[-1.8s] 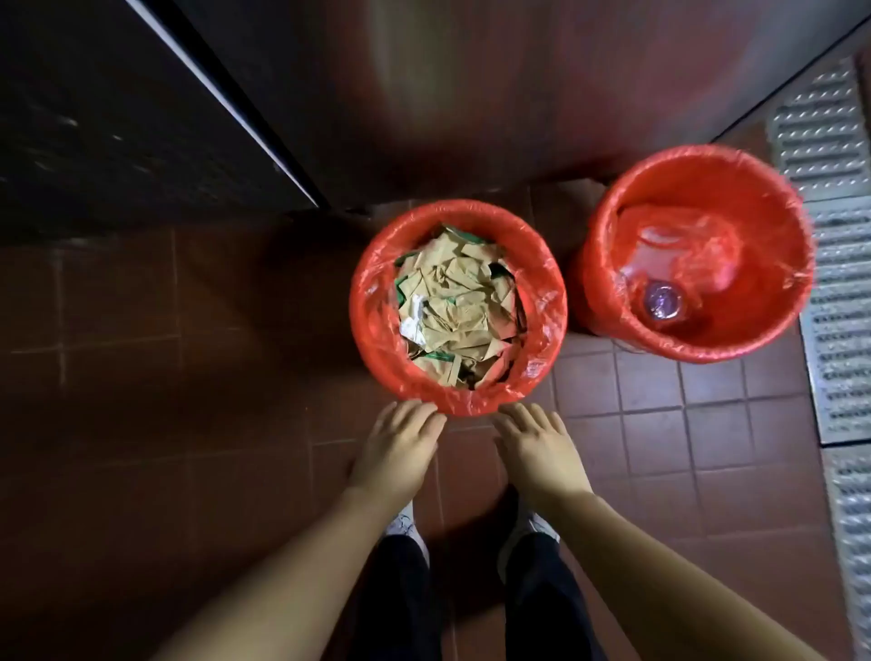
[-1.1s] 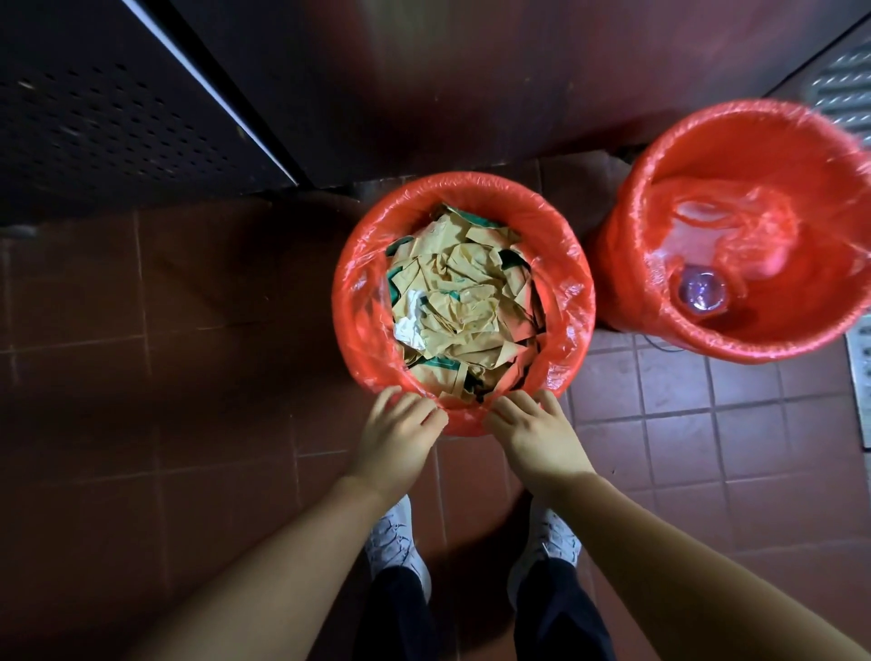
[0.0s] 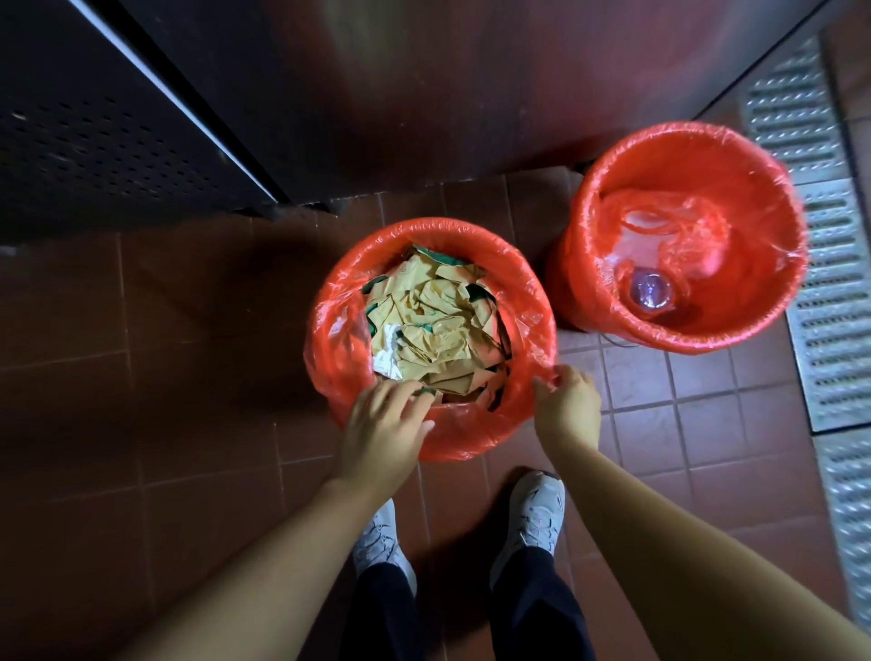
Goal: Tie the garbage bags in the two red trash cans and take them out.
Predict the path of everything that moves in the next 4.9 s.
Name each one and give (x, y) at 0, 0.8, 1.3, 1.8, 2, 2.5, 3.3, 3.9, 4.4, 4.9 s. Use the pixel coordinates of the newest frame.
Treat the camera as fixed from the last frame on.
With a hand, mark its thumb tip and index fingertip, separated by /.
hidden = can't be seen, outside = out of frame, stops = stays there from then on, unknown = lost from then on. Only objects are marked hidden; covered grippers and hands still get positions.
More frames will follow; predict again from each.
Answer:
red garbage bag full of paper scraps: (433, 335) (422, 333) (429, 333) (426, 331) (432, 331) (432, 331) (420, 316) (428, 322) stops
left hand: (426, 423)/(425, 399) (386, 390)/(390, 376) (326, 348)/(306, 336) (363, 311)/(371, 311) (404, 349)/(411, 347) (372, 316)/(335, 298) (306, 267)/(292, 260) (403, 289)/(417, 300) (404, 282)/(430, 259) (455, 307)/(477, 306)
right hand: (539, 377)/(553, 369) (456, 360)/(455, 369) (530, 302)/(565, 273) (538, 303)/(536, 302) (521, 312)/(518, 308) (523, 296)/(521, 296) (506, 292)/(507, 308) (535, 288)/(512, 274) (563, 257)/(541, 242) (482, 293)/(441, 243)

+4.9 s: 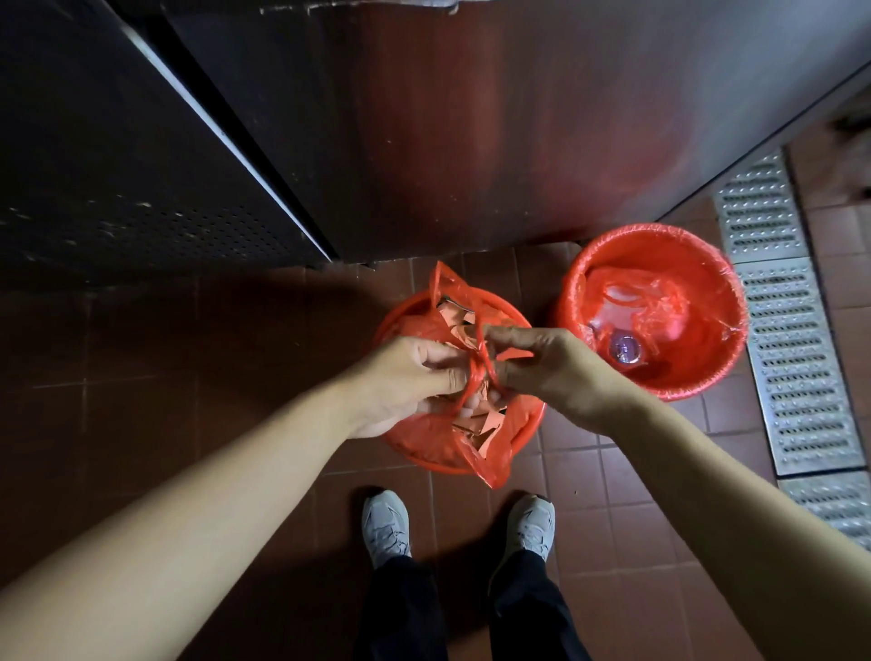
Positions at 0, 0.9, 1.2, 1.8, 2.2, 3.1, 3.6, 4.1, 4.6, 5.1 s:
red garbage bag full of paper scraps: (460, 384) (452, 376) (457, 377) (450, 380) (450, 378) (453, 368) (452, 371) (449, 372) (446, 360) (446, 360)
left hand: (476, 379)/(487, 378) (380, 345)/(376, 344) (379, 341)/(373, 356) (454, 387)/(457, 376) (440, 385)/(424, 365) (384, 340)/(379, 361) (442, 365)/(445, 351) (522, 366)/(529, 364) (655, 377)/(659, 375) (643, 415)/(650, 387)
right hand: (490, 370)/(469, 339) (545, 397)/(560, 386) (560, 406)/(568, 405) (473, 395)/(448, 362) (449, 397)/(469, 392) (536, 421)/(535, 413) (505, 404)/(506, 399) (617, 401)/(636, 409) (741, 411)/(751, 413) (698, 400)/(682, 377)

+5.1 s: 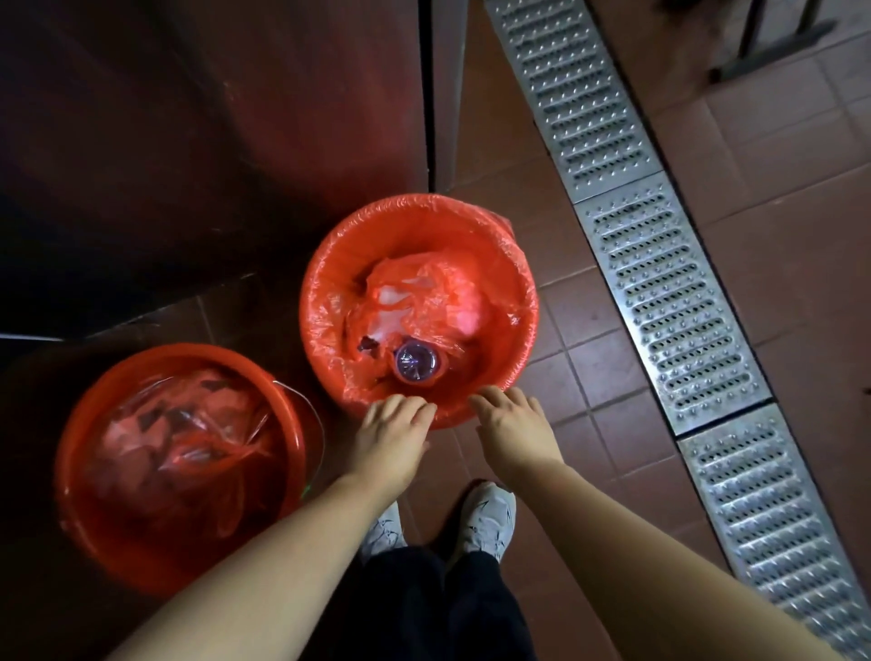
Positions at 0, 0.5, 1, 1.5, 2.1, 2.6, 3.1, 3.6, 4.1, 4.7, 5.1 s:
red garbage bag with a purple cup: (419, 311) (422, 315) (435, 348) (438, 350) (440, 349) (437, 349) (435, 344) (424, 334) (425, 347) (428, 361) (434, 359)
left hand: (423, 453)/(428, 414) (421, 431)/(419, 432) (415, 409)/(417, 410) (387, 363)/(391, 350) (320, 332)/(321, 334) (404, 350)/(402, 352) (346, 329)/(354, 338) (378, 325)/(412, 316) (421, 353)/(443, 342) (302, 279)/(267, 296) (286, 251)/(246, 284)
right hand: (482, 419)/(466, 390) (483, 423)/(478, 427) (474, 406)/(467, 395) (541, 357)/(558, 354) (464, 338)/(463, 346) (514, 326)/(550, 309) (515, 333)/(517, 351) (505, 346)/(457, 307) (425, 396)/(386, 327) (547, 358)/(558, 377) (523, 407)/(568, 430)

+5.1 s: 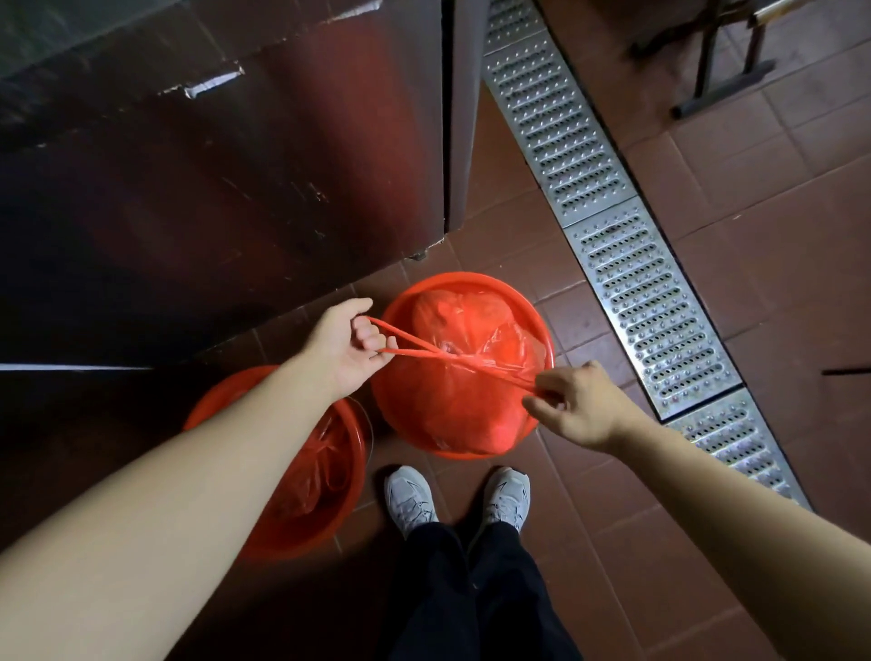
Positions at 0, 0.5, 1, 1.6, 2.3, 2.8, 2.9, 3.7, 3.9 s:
red garbage bag full of paper scraps: (297, 466) (297, 466) (297, 466) (297, 466) (297, 466) (297, 466) (297, 466) (200, 555) (167, 598)
red garbage bag with a purple cup: (467, 368) (467, 373) (468, 378) (465, 377) (457, 375) (448, 372) (446, 375) (344, 525) outside
left hand: (367, 303)/(350, 328) (408, 340)/(428, 336) (447, 364)/(460, 361) (411, 346)/(395, 351) (393, 316)/(380, 337) (434, 403)/(455, 379) (431, 409)/(453, 370) (178, 524)/(209, 498) (147, 577)/(187, 543)
right hand: (529, 396)/(559, 409) (561, 377)/(546, 392) (489, 412)/(468, 338) (520, 383)/(544, 404) (538, 399)/(536, 389) (456, 342)/(449, 372) (448, 339)/(446, 357) (385, 435)/(386, 455) (361, 604)/(354, 660)

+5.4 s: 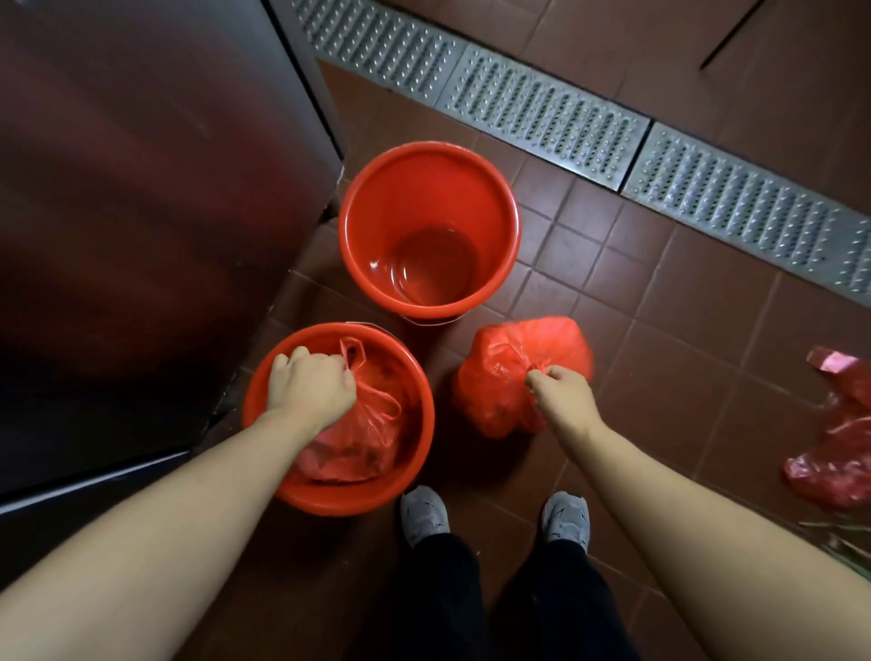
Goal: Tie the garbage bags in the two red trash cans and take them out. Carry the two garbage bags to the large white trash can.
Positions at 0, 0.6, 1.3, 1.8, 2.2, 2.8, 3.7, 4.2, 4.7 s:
red garbage bag full of paper scraps: (348, 423) (345, 440) outside hidden hidden hidden hidden hidden hidden
red garbage bag with a purple cup: (520, 373) (539, 385) outside hidden hidden hidden hidden hidden hidden
left hand: (346, 366)/(330, 376) (306, 393)/(291, 393) (469, 511)/(432, 487) unknown
right hand: (530, 378)/(535, 390) (558, 380)/(572, 401) outside unknown

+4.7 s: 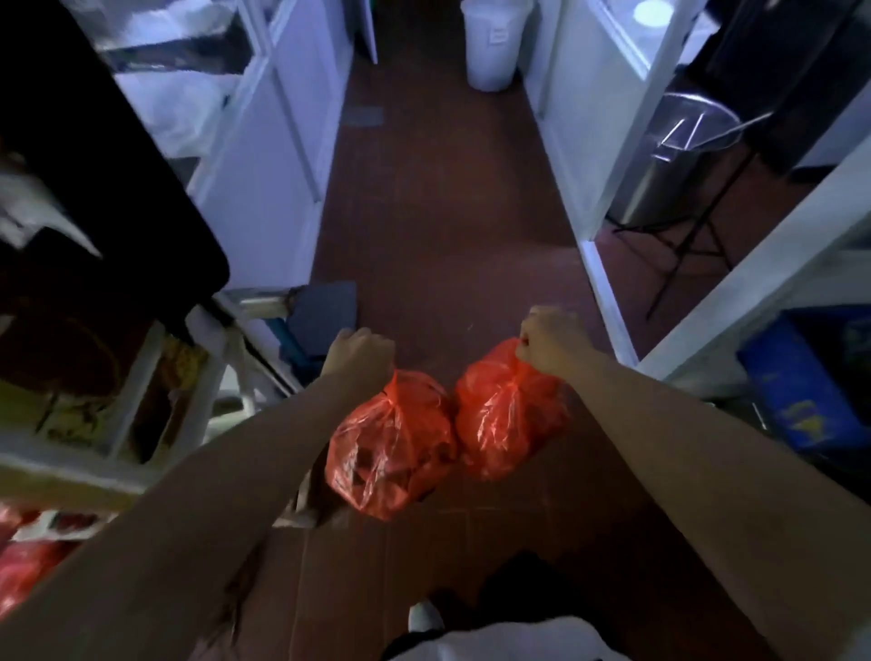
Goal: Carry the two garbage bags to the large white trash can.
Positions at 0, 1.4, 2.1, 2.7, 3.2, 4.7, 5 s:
red garbage bag full of paper scraps: (391, 446) (408, 89) (397, 20) outside outside outside outside
red garbage bag with a purple cup: (509, 412) (470, 85) (447, 22) outside outside outside outside
left hand: (384, 360)/(379, 360) (403, 45)/(400, 49) outside outside outside outside outside
right hand: (522, 343)/(528, 338) (478, 49)/(480, 49) outside outside outside outside outside

